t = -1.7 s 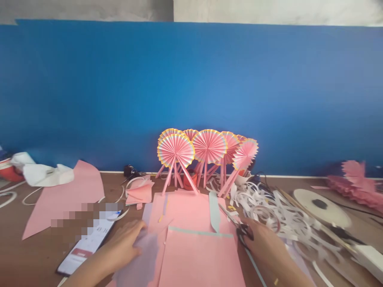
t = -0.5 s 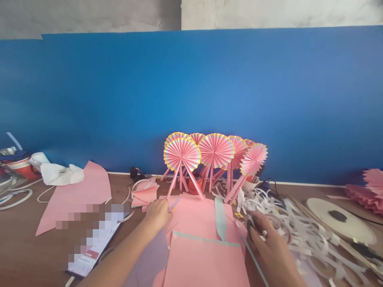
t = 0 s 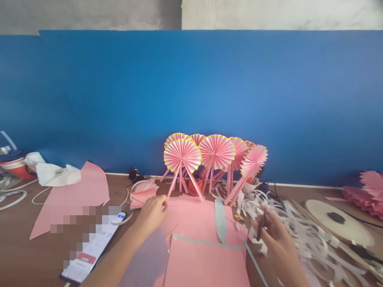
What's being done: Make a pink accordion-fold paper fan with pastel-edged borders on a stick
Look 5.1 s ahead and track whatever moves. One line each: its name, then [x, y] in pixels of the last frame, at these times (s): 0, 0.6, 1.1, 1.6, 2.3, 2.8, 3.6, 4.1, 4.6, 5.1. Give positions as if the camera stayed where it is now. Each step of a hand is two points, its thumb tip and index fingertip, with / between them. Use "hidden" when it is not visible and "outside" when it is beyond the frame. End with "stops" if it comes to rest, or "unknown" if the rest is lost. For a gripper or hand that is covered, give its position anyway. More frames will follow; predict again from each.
black-handled scissors: [261, 223] [224, 203] [220, 208] [194, 228] stops
narrow lavender paper strip: [182, 208] [200, 211] [200, 226] [182, 194] stops
left hand: [161, 207]/[167, 210] [194, 215]/[194, 215] [201, 222]/[197, 229] [183, 195]/[182, 202] [183, 195]/[183, 203] [182, 195]/[182, 202] [180, 193]/[181, 199] stops
right hand: [255, 219]/[257, 208] [210, 203]/[214, 198] [209, 209]/[212, 202] [187, 238]/[185, 235] [185, 236]/[186, 235] [185, 237]/[186, 236] [184, 236]/[185, 236] [183, 234]/[187, 237] [181, 237]/[188, 240] [181, 238]/[188, 239]

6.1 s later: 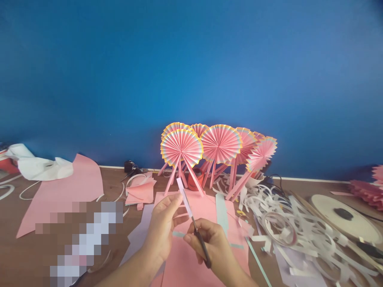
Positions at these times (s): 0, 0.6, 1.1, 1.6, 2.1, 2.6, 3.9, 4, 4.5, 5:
black-handled scissors: [195, 227] [195, 228] [196, 228] [197, 228] [197, 229] [197, 229] [232, 205] [232, 205] [217, 213] [196, 227]
narrow lavender paper strip: [184, 197] [187, 205] [187, 206] [190, 209] [189, 209] [189, 210] [199, 215] [198, 213] [190, 202] [177, 192]
left hand: [181, 194]/[183, 200] [184, 198]/[183, 208] [185, 198]/[184, 209] [189, 202]/[185, 214] [187, 201]/[184, 212] [188, 202]/[184, 213] [208, 227]/[206, 220] [211, 226]/[208, 219] [193, 205]/[195, 211] [182, 195]/[178, 199]
right hand: [181, 238]/[190, 240] [180, 238]/[189, 238] [181, 236]/[190, 240] [181, 236]/[192, 236] [184, 237]/[190, 237] [183, 235]/[190, 237] [216, 204]/[221, 199] [216, 205]/[221, 200] [201, 216]/[206, 209] [186, 241]/[187, 232]

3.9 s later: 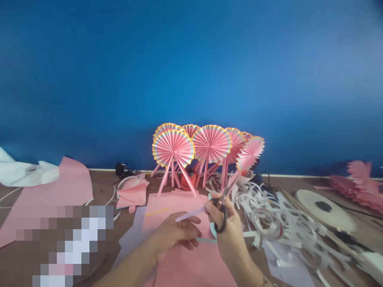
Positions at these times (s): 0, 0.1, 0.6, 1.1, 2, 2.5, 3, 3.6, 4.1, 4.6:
black-handled scissors: [223, 203] [222, 203] [208, 211] [188, 227] stops
narrow lavender paper strip: [190, 214] [190, 212] [181, 202] [169, 192] [169, 193] [169, 195] [170, 195] [170, 195] [173, 198] [173, 199]
left hand: [199, 226]/[198, 219] [202, 225]/[199, 218] [185, 205]/[186, 211] [173, 196]/[169, 199] [173, 196]/[170, 199] [172, 197]/[170, 200] [173, 196]/[169, 199] [174, 197]/[170, 201] [177, 201]/[174, 204] [173, 191]/[168, 198]
right hand: [207, 203]/[212, 198] [207, 204]/[212, 199] [192, 215]/[198, 208] [177, 241]/[179, 232] [174, 241]/[180, 235] [175, 237]/[181, 238] [174, 236]/[184, 240] stops

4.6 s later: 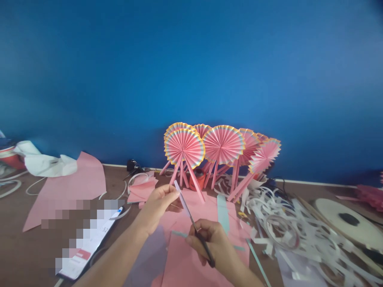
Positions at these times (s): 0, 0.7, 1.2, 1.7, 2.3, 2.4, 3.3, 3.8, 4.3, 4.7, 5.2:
black-handled scissors: [196, 229] [196, 230] [196, 230] [213, 227] [231, 224] stops
narrow lavender paper strip: [183, 199] [185, 203] [188, 209] [188, 206] [192, 204] [192, 204] [184, 240] stops
left hand: [183, 190]/[178, 197] [186, 196]/[182, 201] [189, 202]/[184, 207] [189, 200]/[186, 207] [191, 200]/[190, 205] [192, 201]/[191, 206] [174, 238]/[173, 244] [170, 234]/[170, 241] [169, 235]/[169, 239] [170, 234]/[170, 239] [170, 232]/[169, 236]

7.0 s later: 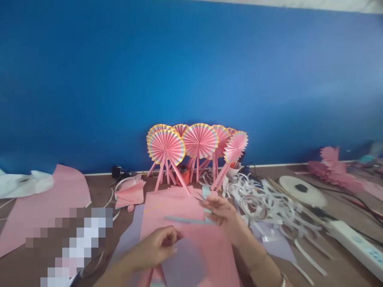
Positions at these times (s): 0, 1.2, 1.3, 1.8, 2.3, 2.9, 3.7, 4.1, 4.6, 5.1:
black-handled scissors: [206, 203] [203, 206] [205, 203] [193, 217] [194, 216] [194, 217] [195, 215] stops
small lavender paper sheet: [183, 262] [179, 211] [179, 203] [164, 188] [167, 191] [168, 192] [168, 192] [168, 192] [170, 194] [174, 198]
left hand: [184, 248]/[169, 245] [176, 202]/[174, 191] [178, 201]/[180, 195] [163, 189]/[165, 186] [168, 192]/[170, 190] [169, 192]/[171, 191] [169, 192]/[171, 191] [168, 192]/[171, 191] [170, 195]/[174, 195] [174, 199]/[177, 197]
right hand: [212, 210]/[203, 203] [192, 211]/[196, 202] [192, 208]/[197, 200] [186, 225]/[185, 217] [184, 223]/[185, 217] [184, 221]/[186, 218] [184, 219]/[189, 218] stops

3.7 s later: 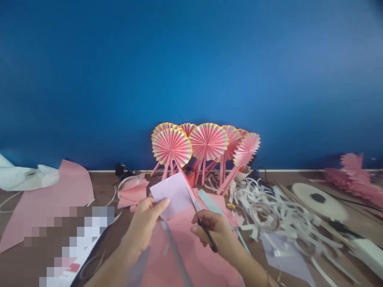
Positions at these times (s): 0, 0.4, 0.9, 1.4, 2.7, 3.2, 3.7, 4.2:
small lavender paper sheet: [172, 195] [172, 196] [175, 198] [178, 203] [179, 203] [172, 198] stops
left hand: [174, 197]/[175, 195] [173, 197]/[175, 194] [174, 200]/[179, 199] [178, 204]/[181, 201] [179, 204]/[182, 202] [175, 199]/[176, 195] stops
right hand: [189, 227]/[193, 226] [189, 227]/[194, 226] [188, 230]/[193, 225] [189, 229]/[195, 223] [195, 222]/[195, 215] [188, 239]/[187, 228] [189, 236]/[189, 226] [188, 236]/[191, 228]

